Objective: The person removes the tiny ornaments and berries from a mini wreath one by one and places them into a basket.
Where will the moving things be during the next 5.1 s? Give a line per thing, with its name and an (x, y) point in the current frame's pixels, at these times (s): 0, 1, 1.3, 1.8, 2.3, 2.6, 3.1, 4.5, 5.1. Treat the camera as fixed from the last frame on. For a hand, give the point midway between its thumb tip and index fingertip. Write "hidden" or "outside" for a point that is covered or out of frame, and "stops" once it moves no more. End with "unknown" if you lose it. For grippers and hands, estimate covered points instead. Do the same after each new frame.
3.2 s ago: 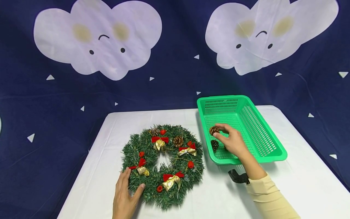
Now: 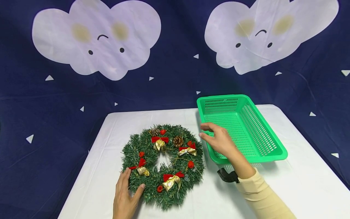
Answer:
right hand: (200, 130) (178, 127) (172, 126) (163, 126) (157, 128) (155, 129) (153, 130) (152, 132) (153, 129)

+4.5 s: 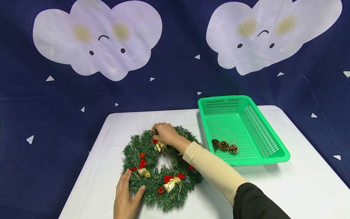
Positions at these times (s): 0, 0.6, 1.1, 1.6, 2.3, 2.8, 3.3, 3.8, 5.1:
small frosted pine cone: (155, 132) (157, 130) (162, 128) (168, 127) (184, 129) (197, 129) (214, 129) (220, 132) (238, 134)
right hand: (153, 133) (154, 130) (159, 128) (166, 127) (182, 129) (196, 129) (213, 128) (219, 131) (236, 134)

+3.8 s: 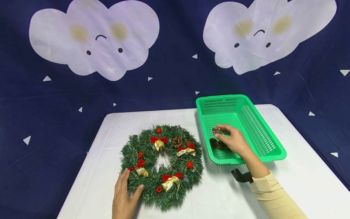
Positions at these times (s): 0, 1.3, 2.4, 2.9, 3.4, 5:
small frosted pine cone: (217, 131) (235, 132) (221, 122) stops
right hand: (216, 130) (233, 133) (223, 128) (209, 127) (197, 128) (177, 133)

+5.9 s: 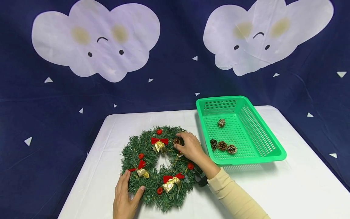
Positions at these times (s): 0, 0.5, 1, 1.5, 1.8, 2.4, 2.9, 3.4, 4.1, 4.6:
golden-brown pine cone: (178, 142) (178, 142) (177, 142) (178, 142) (178, 140) (180, 136) (186, 135) (195, 134) (214, 131) (221, 132)
right hand: (176, 140) (176, 141) (176, 142) (176, 140) (176, 138) (178, 135) (185, 134) (196, 132) (214, 130) (221, 131)

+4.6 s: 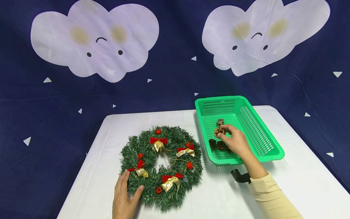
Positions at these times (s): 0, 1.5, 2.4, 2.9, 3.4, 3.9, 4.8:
golden-brown pine cone: (219, 132) (230, 136) stops
right hand: (220, 130) (230, 134) (224, 134) (211, 139) (198, 147) (190, 154) (188, 164)

